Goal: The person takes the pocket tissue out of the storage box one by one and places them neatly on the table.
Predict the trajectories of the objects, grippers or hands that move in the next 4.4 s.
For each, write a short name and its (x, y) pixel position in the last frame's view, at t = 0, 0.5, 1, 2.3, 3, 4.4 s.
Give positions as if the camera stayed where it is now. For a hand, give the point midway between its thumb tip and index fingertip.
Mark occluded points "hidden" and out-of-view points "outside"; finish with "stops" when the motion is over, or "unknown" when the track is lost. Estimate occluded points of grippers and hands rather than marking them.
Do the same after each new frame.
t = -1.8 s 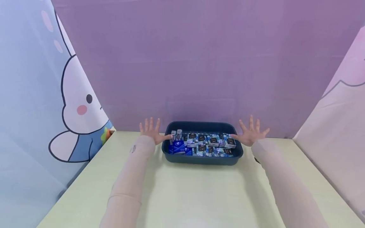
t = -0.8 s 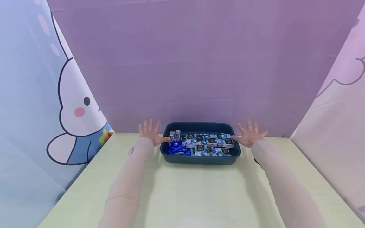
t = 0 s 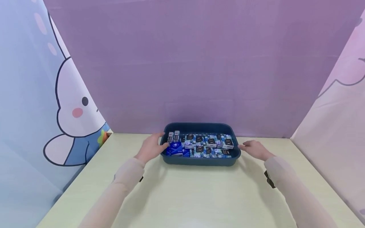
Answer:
left hand: (165, 138) (171, 155) (173, 165) (175, 148) (179, 152) (179, 147)

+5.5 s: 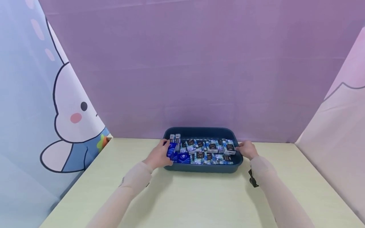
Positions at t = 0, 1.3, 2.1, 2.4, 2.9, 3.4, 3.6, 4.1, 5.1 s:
dark blue pocket tissue pack: (171, 151) (159, 175) (161, 176) (162, 177) (165, 177) (165, 177) (165, 177) stops
left hand: (170, 151) (158, 176) (159, 177) (160, 178) (163, 179) (163, 180) (164, 180) (165, 175) (189, 146)

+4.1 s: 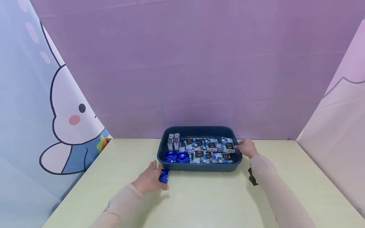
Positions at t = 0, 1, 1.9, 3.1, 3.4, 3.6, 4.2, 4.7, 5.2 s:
blue floral pocket tissue pack: (190, 144) (190, 144) (198, 145) (184, 148) (184, 161) (183, 170) (179, 181) (178, 185) (178, 185)
left hand: (164, 175) (188, 146) (191, 146) (183, 149) (183, 161) (183, 171) (178, 182) (177, 184) (177, 185)

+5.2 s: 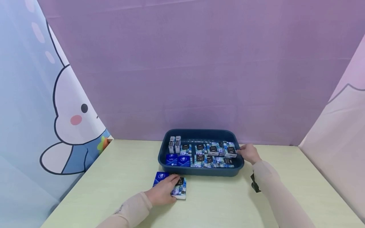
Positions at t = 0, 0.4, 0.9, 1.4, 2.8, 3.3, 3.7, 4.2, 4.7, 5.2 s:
left hand: (177, 188) (178, 191) (174, 188) (172, 185) (203, 163) (203, 161) (203, 159) (204, 159) (202, 157) (201, 154)

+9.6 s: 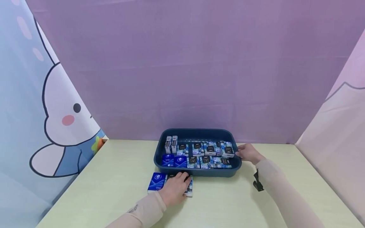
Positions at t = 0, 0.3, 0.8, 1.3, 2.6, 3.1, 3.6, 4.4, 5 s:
left hand: (188, 187) (189, 188) (191, 171) (191, 164) (195, 161) (196, 161) (196, 160) (194, 155) (199, 166)

